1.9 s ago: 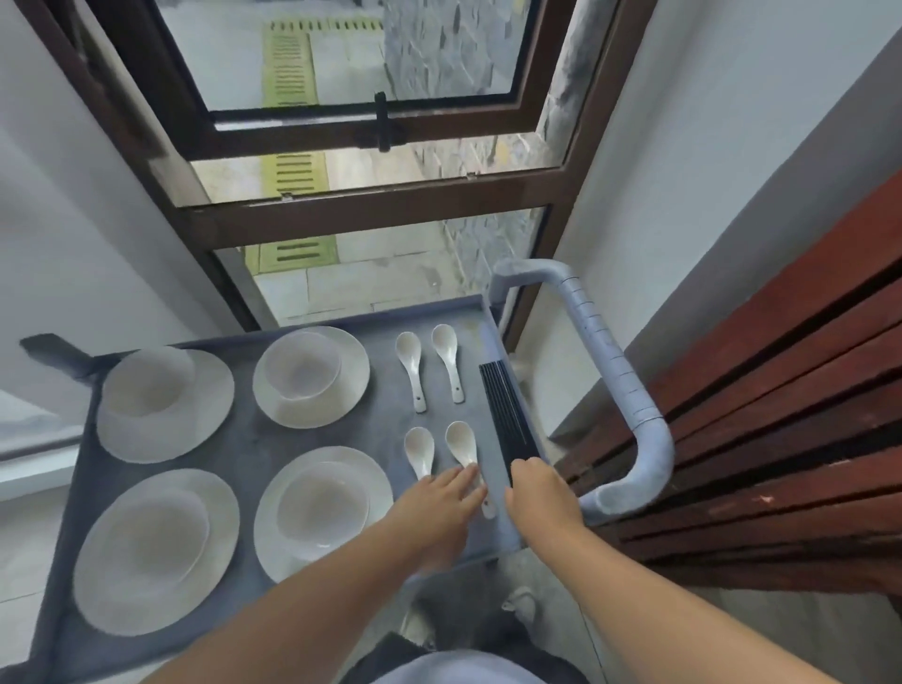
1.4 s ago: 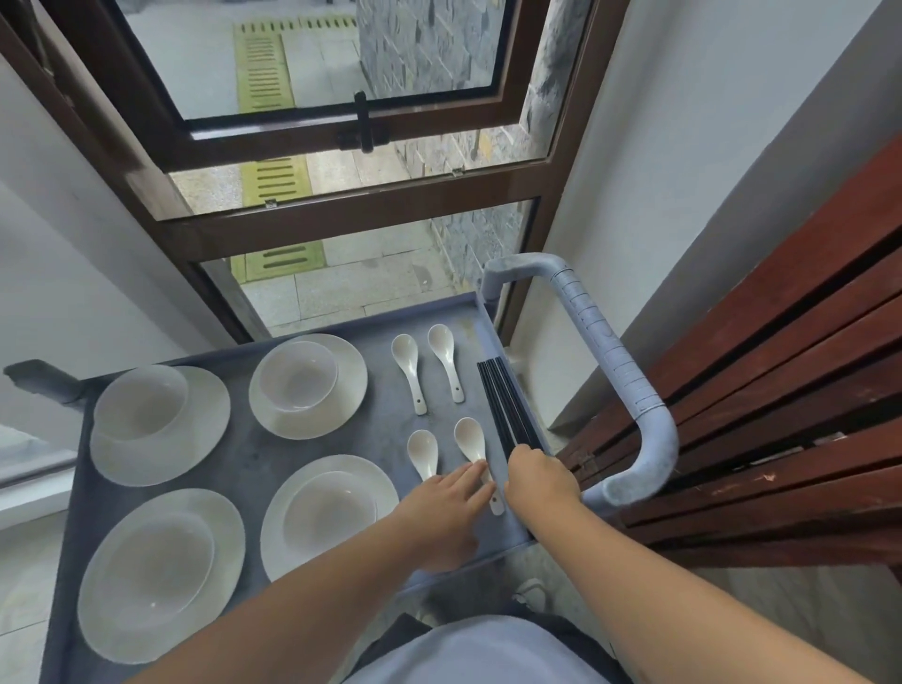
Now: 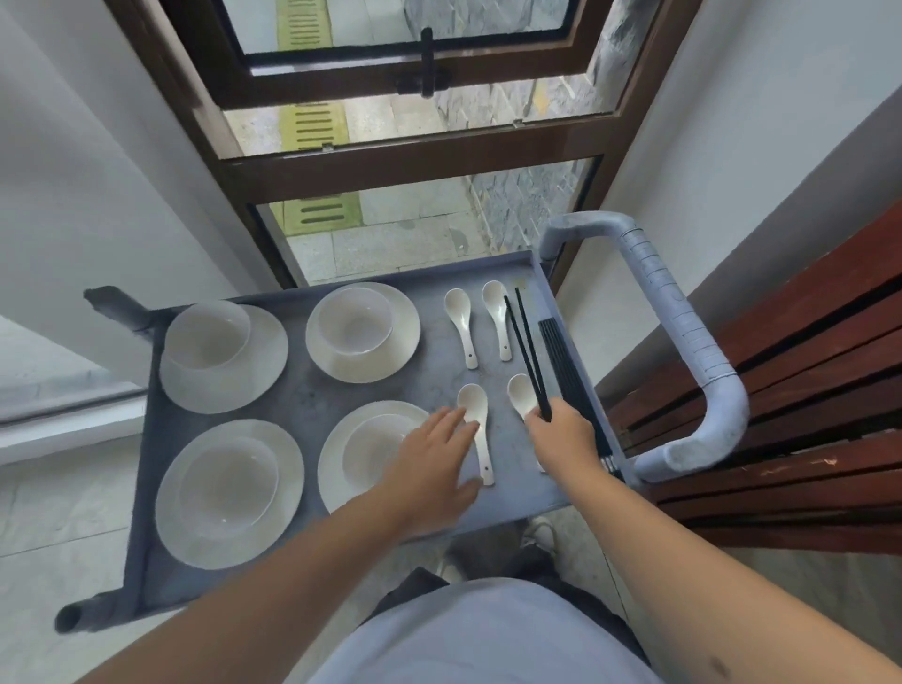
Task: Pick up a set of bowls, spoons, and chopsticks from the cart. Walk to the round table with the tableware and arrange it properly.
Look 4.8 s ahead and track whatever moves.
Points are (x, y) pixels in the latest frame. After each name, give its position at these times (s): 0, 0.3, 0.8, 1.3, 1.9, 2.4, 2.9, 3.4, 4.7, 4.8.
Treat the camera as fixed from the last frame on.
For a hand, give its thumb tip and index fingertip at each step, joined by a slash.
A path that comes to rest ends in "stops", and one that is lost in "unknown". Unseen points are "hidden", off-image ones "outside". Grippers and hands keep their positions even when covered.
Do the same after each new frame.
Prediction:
white bowl: (378, 450) (378, 450) (378, 450) (381, 464) (388, 484) outside hidden hidden hidden hidden
white plate: (378, 460) (378, 460) (378, 460) (395, 464) (398, 487) (302, 651) hidden hidden hidden hidden
white ceramic spoon: (526, 405) (526, 405) (492, 395) (444, 417) (448, 422) (324, 502) outside hidden hidden hidden
pair of black chopsticks: (536, 374) (533, 384) (506, 390) (456, 414) (457, 411) (329, 476) outside hidden hidden hidden
left hand: (479, 473)/(474, 412) (373, 504)/(354, 463) (373, 464)/(349, 463) (352, 482)/(343, 470) (347, 500)/(348, 481) outside/(232, 670) unknown
right hand: (536, 412)/(536, 429) (532, 427)/(546, 424) (490, 428)/(486, 424) (458, 444)/(451, 446) (456, 448)/(455, 449) (350, 532)/(344, 541) outside unknown

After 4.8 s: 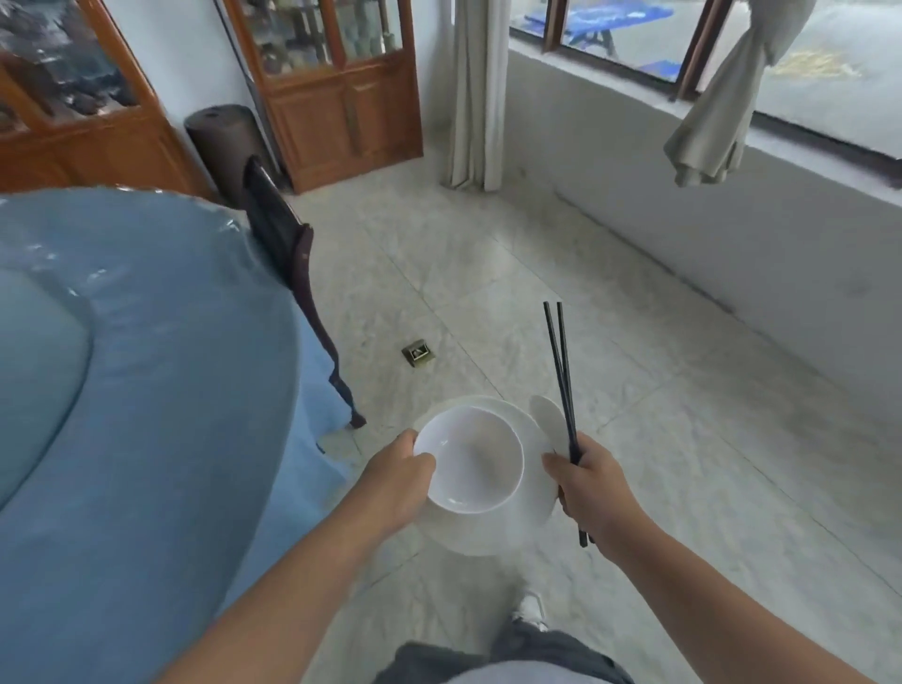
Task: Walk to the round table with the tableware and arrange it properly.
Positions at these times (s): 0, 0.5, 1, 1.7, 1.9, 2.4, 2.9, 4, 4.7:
white bowl: (469, 460) (428, 230) (371, 133) (273, 93) (237, 87) (148, 89) (33, 100) outside outside
white plate: (482, 477) (436, 241) (378, 143) (280, 97) (243, 90) (154, 89) (37, 98) outside outside
white ceramic spoon: (551, 426) (476, 210) (406, 124) (293, 82) (255, 76) (157, 78) (25, 82) outside outside
pair of black chopsticks: (571, 422) (482, 191) (407, 101) (289, 59) (251, 55) (154, 59) (20, 67) outside outside
left hand: (427, 455)/(436, 434) (398, 231)/(399, 232) (350, 130)/(354, 139) (256, 92)/(257, 99) (220, 88)/(221, 94) (132, 83)/(131, 92) (17, 98)/(13, 108) outside outside
right hand: (551, 463)/(542, 459) (479, 230)/(471, 225) (408, 133)/(404, 133) (300, 88)/(296, 86) (263, 82)/(259, 80) (168, 82)/(164, 82) (39, 88)/(34, 88) outside outside

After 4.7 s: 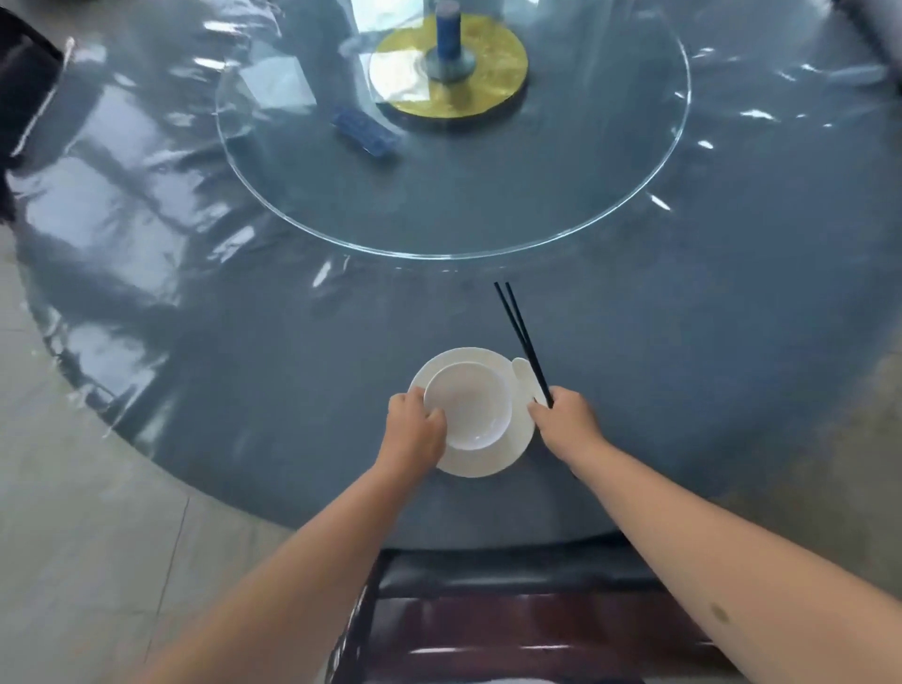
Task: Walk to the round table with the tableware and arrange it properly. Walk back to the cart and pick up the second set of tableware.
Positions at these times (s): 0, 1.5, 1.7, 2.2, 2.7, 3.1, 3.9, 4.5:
white ceramic spoon: (528, 382) (472, 399) (467, 396) (484, 398) stops
pair of black chopsticks: (536, 367) (512, 350) (517, 355) (578, 402) (531, 428) (506, 407) (500, 403) (500, 403)
left hand: (429, 415)/(432, 408) (432, 400)/(435, 394) (424, 397)/(430, 389) (519, 470)/(525, 473) (553, 512)/(558, 518) (511, 494)/(515, 499) (485, 530)/(439, 448) (310, 609)/(226, 557)
right hand: (534, 408)/(532, 417) (505, 385)/(516, 397) (495, 384)/(519, 387) (562, 405)/(553, 420) (521, 430)/(516, 460) (510, 463)/(513, 465) (528, 538)/(535, 439) (361, 607)/(333, 492)

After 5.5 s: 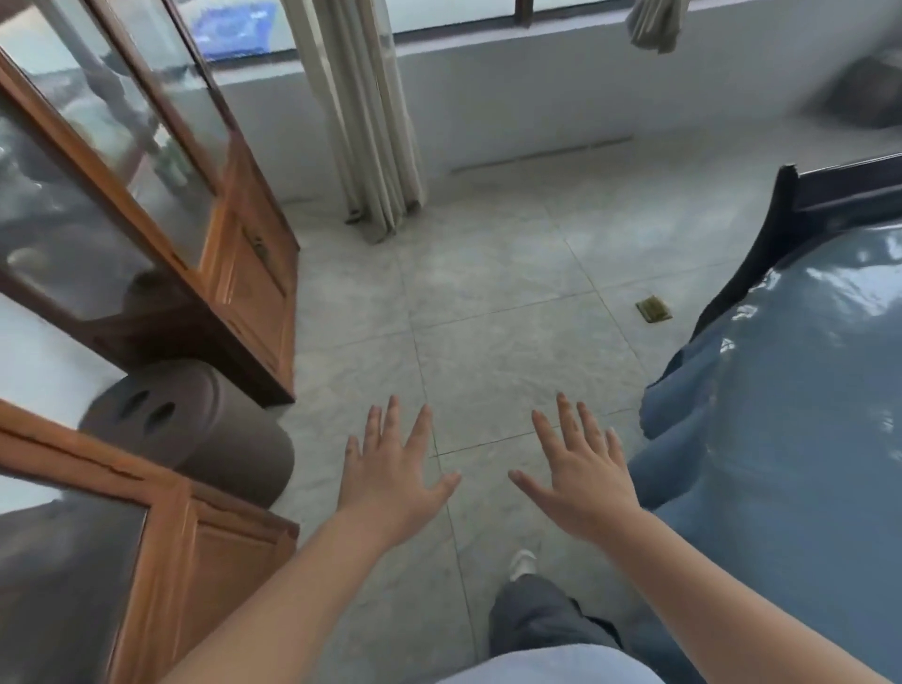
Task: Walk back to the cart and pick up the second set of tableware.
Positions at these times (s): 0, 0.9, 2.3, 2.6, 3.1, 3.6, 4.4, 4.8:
left hand: (456, 467)/(422, 400) (536, 164)/(524, 141) (825, 6)/outside outside outside outside outside outside
right hand: (512, 470)/(538, 406) (580, 180)/(605, 170) (840, 19)/(882, 26) outside outside outside outside outside

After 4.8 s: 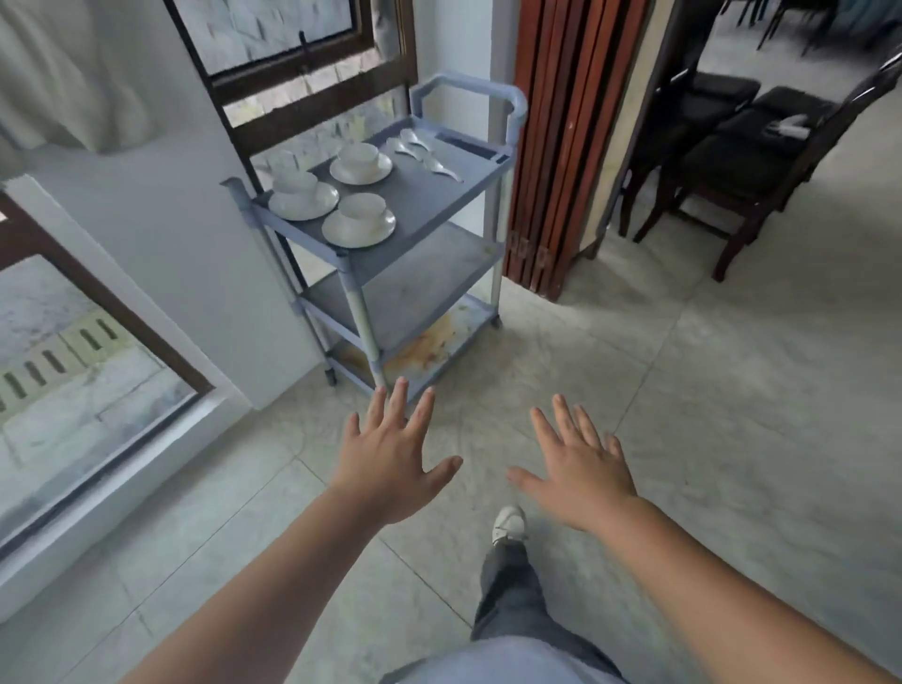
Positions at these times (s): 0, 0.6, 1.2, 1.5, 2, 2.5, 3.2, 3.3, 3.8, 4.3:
white ceramic spoon: (440, 168) (440, 168) (440, 168) (440, 168) (440, 168) (440, 168) (440, 168) (440, 168) (431, 178) (366, 199)
pair of black chopsticks: hidden hidden hidden hidden hidden (453, 152) (449, 148) (441, 154) (427, 167) (357, 191)
left hand: (460, 456)/(430, 384) (454, 226)/(426, 206) (469, 158)/(453, 146) (461, 171)/(449, 166) (457, 178)/(442, 173) (458, 181)/(443, 174) (444, 179)/(427, 172) (434, 178)/(418, 174) (359, 219)/(329, 220) (353, 226)/(326, 230)
right hand: (508, 465)/(537, 403) (483, 228)/(491, 202) (490, 159)/(494, 158) (483, 151)/(483, 151) (479, 158)/(478, 161) (478, 161)/(474, 153) (457, 156)/(458, 154) (439, 161)/(445, 163) (431, 173)/(438, 177) (373, 192)/(373, 199)

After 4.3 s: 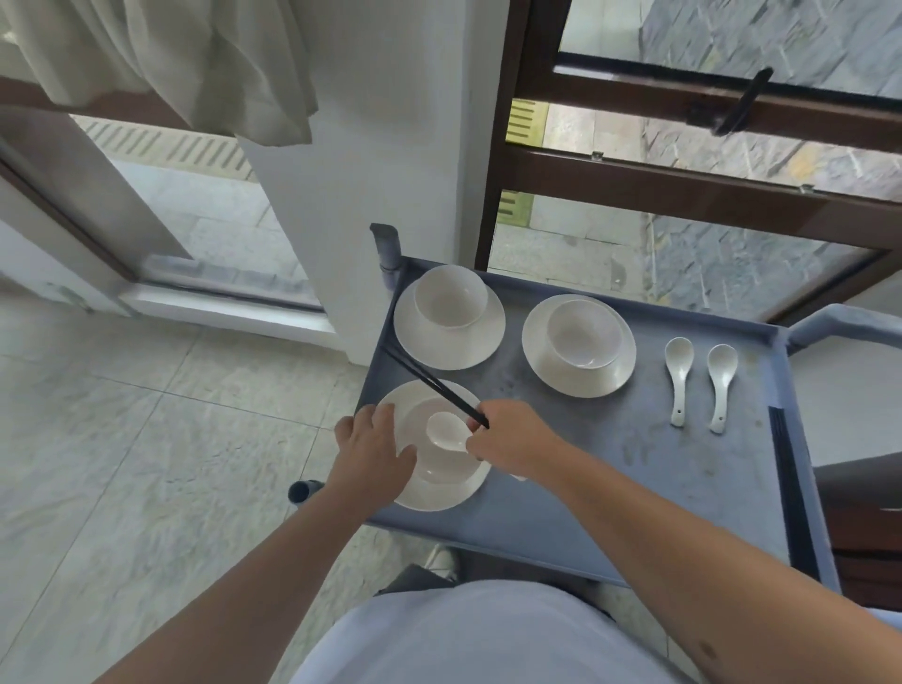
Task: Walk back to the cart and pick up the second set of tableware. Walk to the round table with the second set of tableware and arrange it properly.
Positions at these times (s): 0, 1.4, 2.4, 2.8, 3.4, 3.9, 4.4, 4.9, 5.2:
white bowl: (438, 443) (451, 446) outside outside hidden hidden hidden hidden hidden
white plate: (433, 446) (448, 452) outside outside outside hidden hidden hidden hidden
white ceramic spoon: (459, 437) (458, 464) outside outside hidden hidden hidden hidden hidden
pair of black chopsticks: (469, 410) (511, 442) (288, 670) outside outside hidden hidden hidden hidden
left hand: (409, 443)/(388, 403) (427, 431)/(413, 414) outside outside unknown
right hand: (479, 442)/(477, 441) (501, 452)/(509, 465) outside outside outside unknown

